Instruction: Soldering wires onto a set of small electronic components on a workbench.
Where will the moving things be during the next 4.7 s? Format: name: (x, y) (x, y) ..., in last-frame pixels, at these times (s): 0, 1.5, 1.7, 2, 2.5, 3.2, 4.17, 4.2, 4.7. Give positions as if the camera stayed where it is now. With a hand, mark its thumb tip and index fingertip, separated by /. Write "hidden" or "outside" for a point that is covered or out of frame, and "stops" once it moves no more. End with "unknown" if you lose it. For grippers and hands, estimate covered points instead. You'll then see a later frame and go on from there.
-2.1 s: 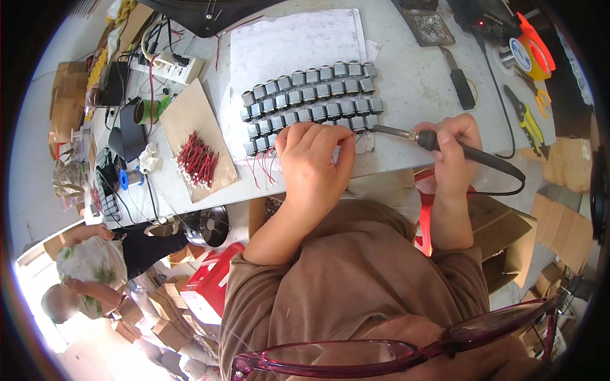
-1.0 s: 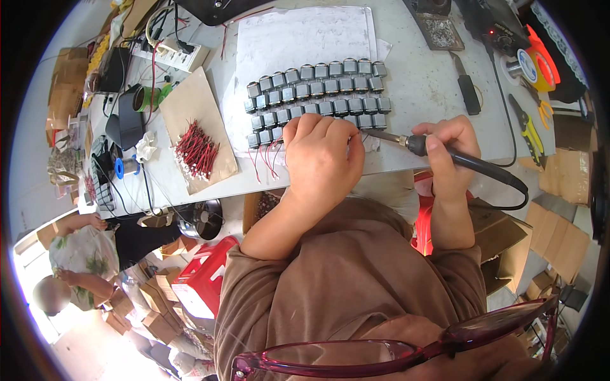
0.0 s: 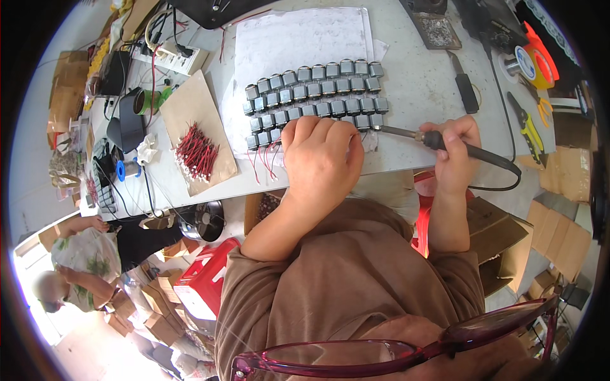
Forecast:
black soldering iron: (446, 143) (442, 144) (442, 144) (446, 143) (455, 133) (457, 131) (452, 139) (452, 140) (444, 147)
red and black wire lead: hidden hidden hidden hidden (209, 164) (203, 131) (339, 135) (342, 138) (355, 140)
right hand: (446, 129)/(450, 135) (442, 129)/(446, 138) (442, 129)/(447, 137) (446, 128)/(450, 137) (460, 122)/(461, 128) (461, 121)/(462, 124) (453, 126)/(455, 132) (452, 127)/(455, 132) (446, 133)/(450, 140)

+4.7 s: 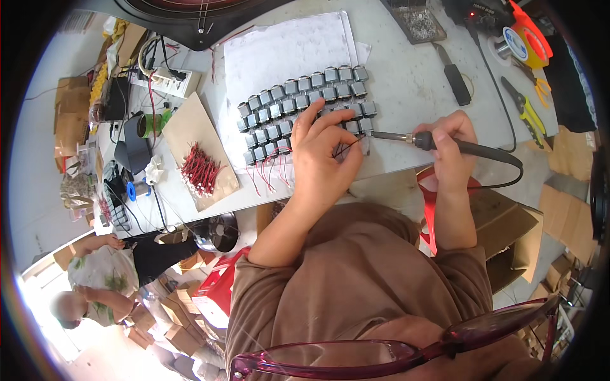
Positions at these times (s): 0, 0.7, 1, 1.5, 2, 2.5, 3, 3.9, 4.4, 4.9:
black soldering iron: (437, 143) (435, 141) (436, 141) (445, 142) (450, 146) (446, 146) (442, 145) (447, 145) (449, 144) (453, 141)
red and black wire lead: (347, 146) (344, 145) (345, 145) (346, 145) (360, 140) (357, 146) (356, 147) (359, 148) (354, 163) (371, 149)
left hand: (353, 144)/(350, 144) (353, 143)/(351, 143) (353, 143)/(351, 142) (353, 143)/(352, 142) (354, 144)/(356, 139) (361, 143)/(361, 140) (360, 143)/(361, 141) (363, 144)/(362, 141) (340, 175)/(338, 150) (372, 178)/(385, 170)
right hand: (437, 128)/(443, 135) (434, 127)/(440, 133) (437, 126)/(441, 133) (445, 127)/(450, 134) (451, 132)/(455, 137) (446, 131)/(452, 138) (442, 131)/(449, 138) (448, 130)/(452, 137) (451, 130)/(454, 136) (455, 128)/(458, 134)

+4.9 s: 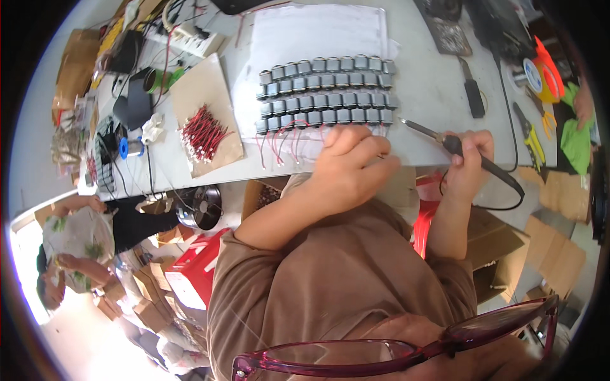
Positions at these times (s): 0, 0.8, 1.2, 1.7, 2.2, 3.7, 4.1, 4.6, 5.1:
black soldering iron: (462, 150) (421, 93) (355, 81) (343, 110) (335, 109) (329, 110) (331, 110) (343, 109) (341, 112)
red and black wire lead: (386, 141) (374, 136) hidden hidden hidden hidden hidden hidden hidden
red and black wire lead: hidden (247, 113) (257, 105) (258, 125) (261, 128) (261, 128) (261, 128) (262, 128) (268, 134)
left hand: (382, 169)/(398, 162) (241, 125)/(241, 117) (247, 116)/(246, 114) (259, 127)/(257, 119) (265, 129)/(262, 124) (266, 129)/(263, 123) (266, 128)/(263, 123) (267, 128)/(264, 124) (272, 126)/(270, 121)
right hand: (467, 138)/(468, 143) (426, 79)/(432, 81) (350, 67)/(363, 68) (338, 97)/(346, 96) (330, 98)/(340, 98) (322, 100)/(332, 99) (323, 101)/(334, 100) (337, 99)/(347, 98) (336, 103)/(347, 101)

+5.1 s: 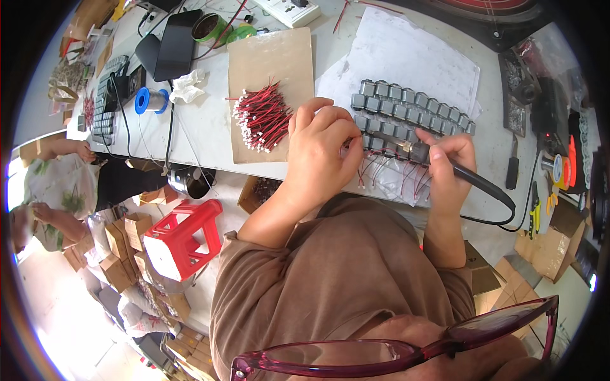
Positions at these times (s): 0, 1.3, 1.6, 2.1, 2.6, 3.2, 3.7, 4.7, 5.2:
red and black wire lead: hidden (298, 124) (300, 121) (314, 128) (324, 125) (329, 111) (333, 98) (358, 135) (342, 132)
left hand: (353, 139)/(355, 134) (303, 131)/(304, 120) (297, 134)/(293, 131) (307, 124)/(306, 117) (315, 130)/(317, 125) (314, 112)/(313, 106) (334, 102)/(335, 92) (349, 139)/(355, 132) (350, 136)/(352, 129)
right hand: (431, 148)/(440, 150) (445, 146)/(448, 152) (444, 146)/(448, 151) (442, 145)/(446, 152) (442, 144)/(447, 150) (442, 143)/(448, 149) (439, 143)/(446, 148) (438, 150)/(444, 153) (434, 150)/(442, 153)

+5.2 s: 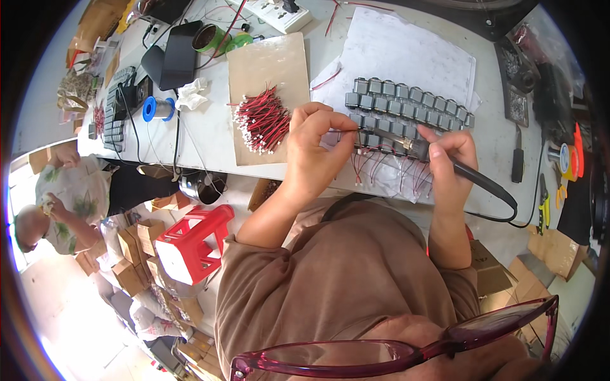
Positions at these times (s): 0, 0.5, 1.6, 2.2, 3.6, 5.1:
red and black wire lead: (339, 131) (338, 135) (345, 138) (344, 138) (347, 139) (358, 145)
left hand: (347, 135)/(349, 128) (351, 137)/(347, 129) (353, 139)/(355, 131) (353, 139)/(351, 128) (354, 139)/(356, 131) (365, 138)/(365, 136)

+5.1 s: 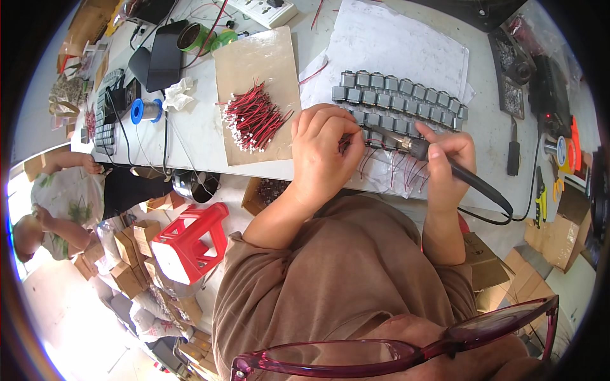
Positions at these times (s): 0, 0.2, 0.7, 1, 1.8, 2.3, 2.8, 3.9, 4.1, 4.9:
black soldering iron: (431, 154) (434, 154) (438, 154) (440, 152) (443, 157) (442, 158) (439, 158) (447, 142) (444, 141) (449, 143)
red and black wire lead: (315, 73) (315, 73) (317, 72) (325, 62) (348, 139) (350, 140) (351, 139) (349, 138) (348, 138) (354, 136)
left hand: (354, 133)/(354, 130) (355, 134)/(354, 131) (314, 76)/(316, 68) (317, 65)/(313, 60) (360, 136)/(359, 131) (364, 137)/(364, 132) (363, 136)/(363, 131) (358, 136)/(358, 129) stops
right hand: (428, 145)/(437, 148) (434, 145)/(442, 150) (441, 143)/(445, 148) (442, 142)/(446, 147) (444, 145)/(451, 151) (442, 147)/(450, 151) (439, 147)/(448, 151) (440, 127)/(447, 133) (437, 126)/(445, 133) (444, 127)/(451, 133)

